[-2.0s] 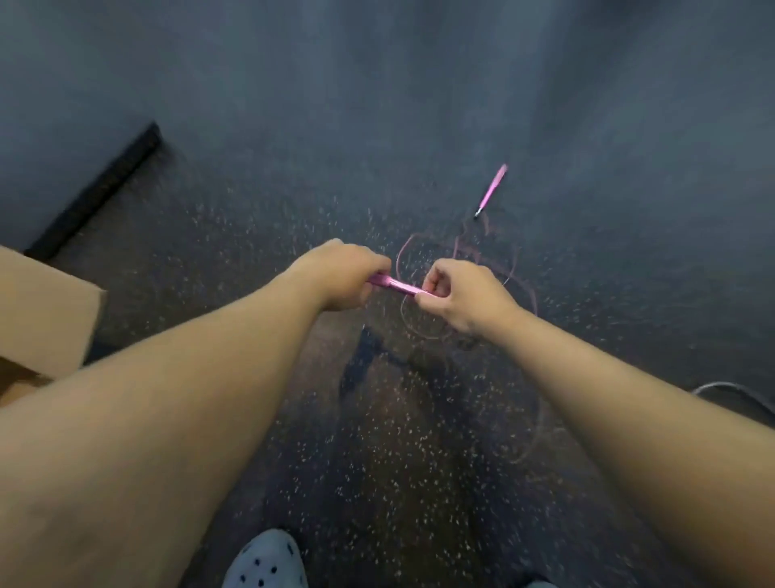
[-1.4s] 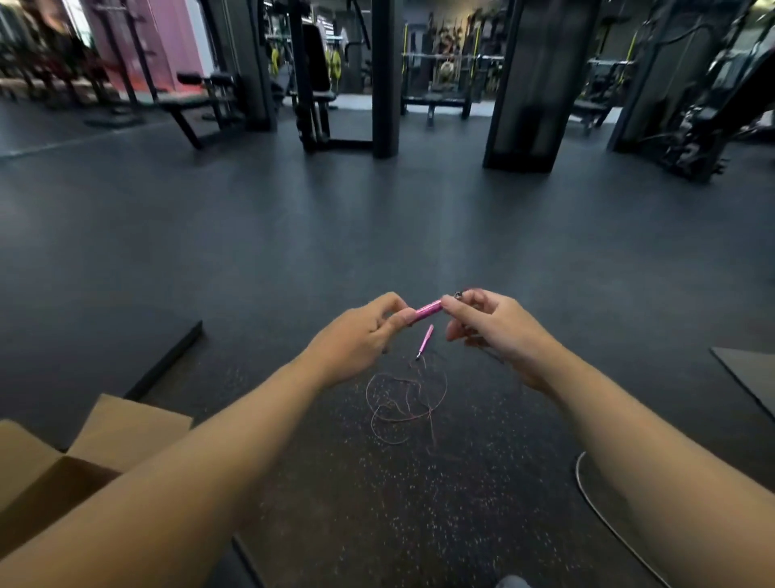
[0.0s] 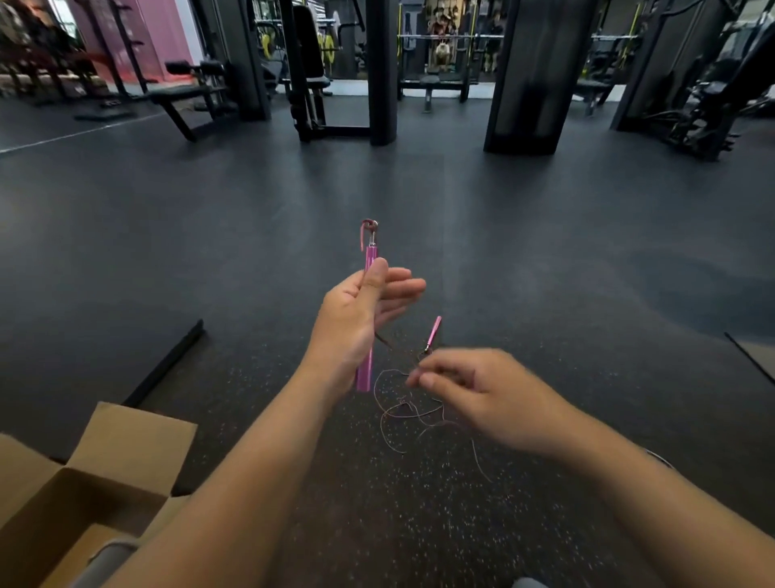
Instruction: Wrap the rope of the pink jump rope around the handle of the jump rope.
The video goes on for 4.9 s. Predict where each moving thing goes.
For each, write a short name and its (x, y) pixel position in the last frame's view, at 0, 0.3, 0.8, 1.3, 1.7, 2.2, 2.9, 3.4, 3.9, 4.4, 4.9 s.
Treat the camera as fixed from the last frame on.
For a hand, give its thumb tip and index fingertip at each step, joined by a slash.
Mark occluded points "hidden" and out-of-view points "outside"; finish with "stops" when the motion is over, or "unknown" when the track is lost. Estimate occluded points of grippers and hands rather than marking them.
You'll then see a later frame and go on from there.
pink jump rope: (367, 313) (424, 355) (423, 366) (412, 360) (409, 360) (399, 347) (416, 370) (409, 373) (406, 365) (406, 368) (412, 366)
left hand: (377, 261)/(407, 277) (455, 305)/(466, 345) (460, 318)/(479, 329) (449, 302)/(469, 327) (439, 293)/(459, 301) (420, 295)/(433, 288) (453, 325)/(451, 354) (459, 339)/(463, 364) (457, 325)/(458, 352) (452, 318)/(469, 341) (450, 301)/(480, 323)
right hand: (421, 376)/(410, 385) (467, 312)/(471, 316) (482, 310)/(472, 309) (488, 310)/(470, 311) (471, 317)/(477, 324) (432, 382)/(404, 347) (450, 375)/(468, 373) (468, 325)/(475, 327) (472, 336)/(474, 334) (476, 310)/(469, 309) (482, 301)/(486, 332)

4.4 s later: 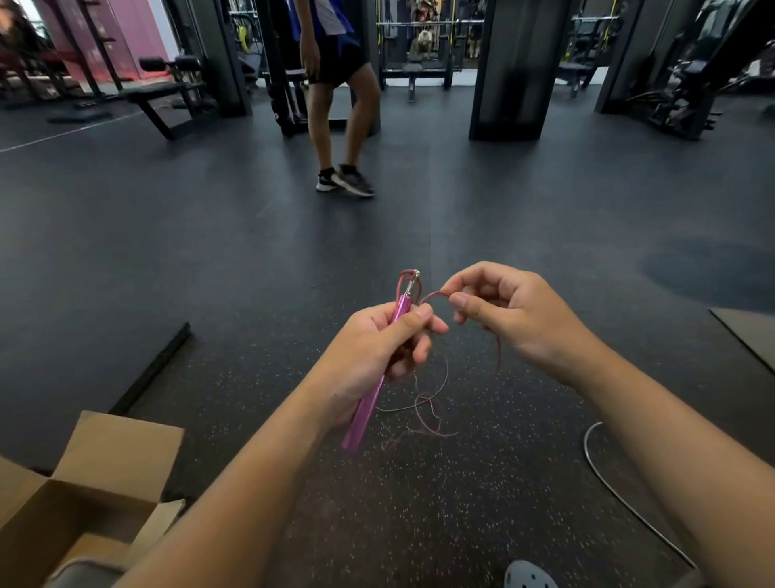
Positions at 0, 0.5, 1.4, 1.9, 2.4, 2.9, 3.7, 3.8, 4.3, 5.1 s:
pink jump rope: (383, 361) (389, 359) (365, 340) (388, 362) (381, 366) (375, 358) (359, 333) (356, 337) (378, 369) (366, 364)
left hand: (427, 309)/(445, 332) (424, 292)/(454, 313) (382, 282)/(397, 279) (440, 319)/(445, 340) (428, 306)/(446, 331) (413, 290)/(437, 309) (370, 263)/(386, 250) (377, 276)/(393, 264) (438, 317)/(444, 342) (415, 306)/(440, 322)
right hand: (452, 300)/(445, 299) (457, 290)/(462, 321) (404, 378)/(378, 357) (442, 314)/(447, 307) (456, 309)/(455, 305) (458, 293)/(461, 298) (388, 370)/(363, 340) (395, 372)/(373, 359) (454, 316)/(460, 309) (463, 295)/(457, 293)

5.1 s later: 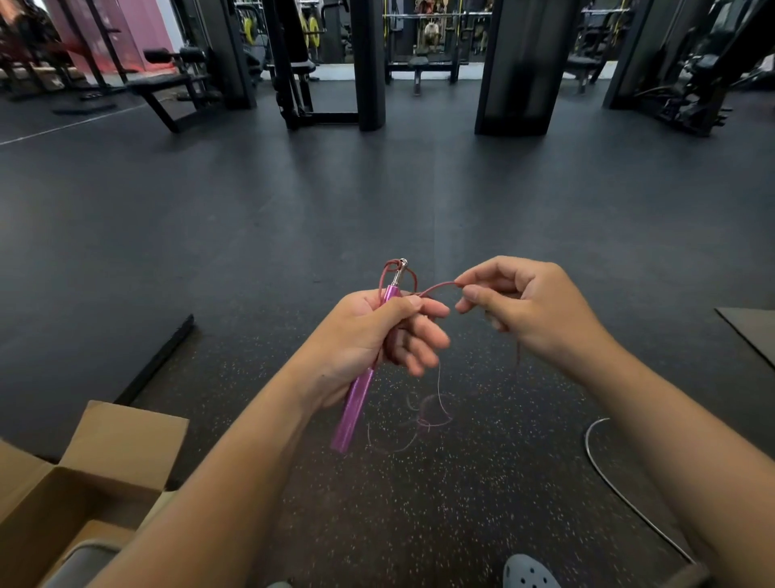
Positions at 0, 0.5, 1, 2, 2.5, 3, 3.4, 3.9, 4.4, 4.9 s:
pink jump rope: (369, 358) (365, 343) (366, 339) (371, 365) (362, 354) (369, 338) (395, 309) (381, 340) (374, 347) (369, 351)
left hand: (419, 300)/(443, 317) (401, 265)/(433, 280) (381, 258)/(409, 253) (432, 316)/(450, 341) (412, 281)/(436, 306) (391, 241)/(418, 247) (413, 287)/(416, 299) (446, 336)/(418, 355) (431, 317)/(438, 349) (441, 322)/(439, 357)
right hand: (466, 290)/(461, 288) (464, 295)/(442, 289) (398, 344)/(387, 349) (462, 297)/(455, 297) (466, 296)/(456, 291) (440, 310)/(419, 311) (420, 360)/(406, 364) (457, 302)/(470, 305) (454, 317)/(458, 312) (461, 300)/(460, 313)

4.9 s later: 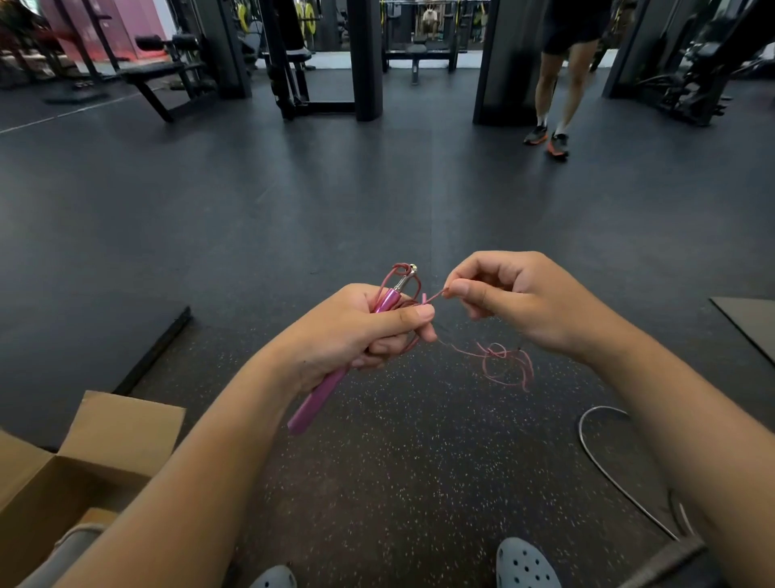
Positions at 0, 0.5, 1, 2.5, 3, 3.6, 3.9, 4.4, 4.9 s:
pink jump rope: (361, 337) (357, 340) (355, 335) (366, 341) (351, 342) (349, 344) (351, 342) (373, 326) (368, 344)
left hand: (432, 307)/(429, 342) (409, 260)/(429, 299) (382, 226)/(405, 254) (420, 316)/(420, 337) (411, 294)/(420, 325) (406, 271)/(418, 307) (391, 255)/(417, 276) (382, 250)/(405, 245) (418, 306)/(411, 335)
right hand: (452, 286)/(451, 299) (457, 291)/(457, 285) (448, 283)/(426, 275) (437, 302)/(429, 295) (427, 298)/(431, 299) (440, 283)/(434, 304) (443, 276)/(438, 288) (381, 377)/(396, 393) (444, 317)/(440, 328)

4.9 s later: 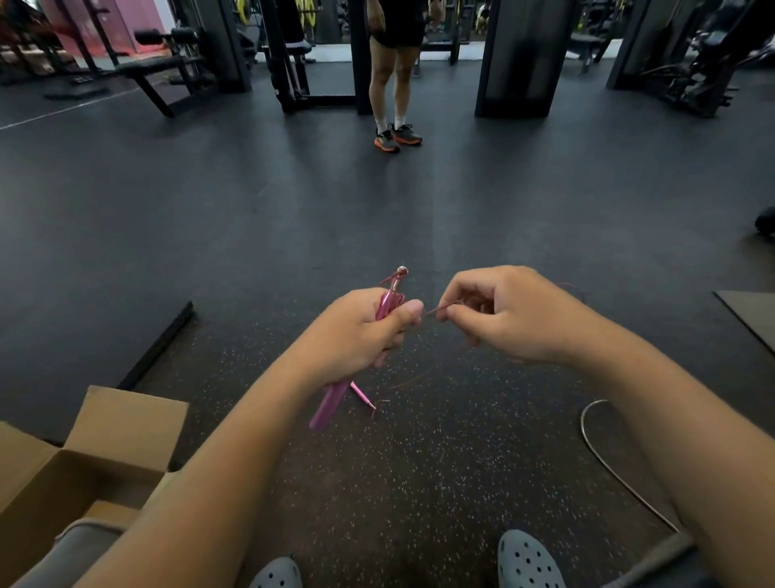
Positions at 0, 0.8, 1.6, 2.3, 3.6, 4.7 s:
pink jump rope: (369, 337) (353, 343) (360, 346) (326, 286) (351, 334) (340, 336)
left hand: (419, 299)/(412, 328) (411, 288)/(413, 323) (416, 280)/(433, 310) (327, 191)/(354, 181) (415, 292)/(412, 327) (384, 247)/(393, 266)
right hand: (446, 310)/(441, 321) (431, 317)/(438, 312) (440, 282)/(440, 288) (413, 355)/(407, 369) (448, 291)/(445, 294) (443, 299)/(424, 295)

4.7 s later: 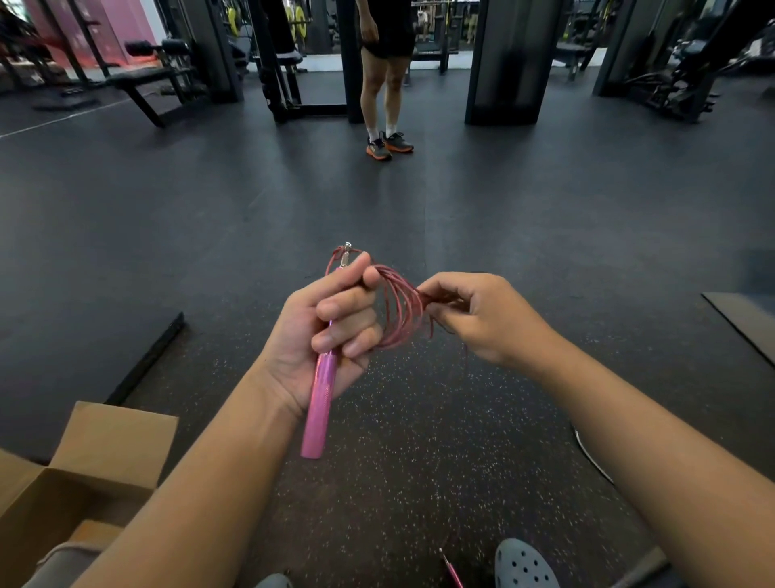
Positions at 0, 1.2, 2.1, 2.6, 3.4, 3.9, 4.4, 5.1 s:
pink jump rope: (328, 349) (399, 304) (357, 348) (355, 344) (359, 342) (352, 340) (323, 343) (349, 344)
left hand: (370, 260)/(378, 280) (410, 299)/(410, 311) (402, 307)/(412, 330) (396, 290)/(410, 309) (411, 311)/(403, 325) (398, 303)/(401, 310) (377, 311)/(368, 323) (400, 319)/(389, 333)
right hand: (432, 309)/(413, 306) (416, 364)/(416, 388) (421, 349)/(416, 316) (440, 285)/(450, 301) (440, 314)/(420, 318) (430, 298)/(436, 309) (512, 248)/(510, 269) (422, 307)/(414, 326)

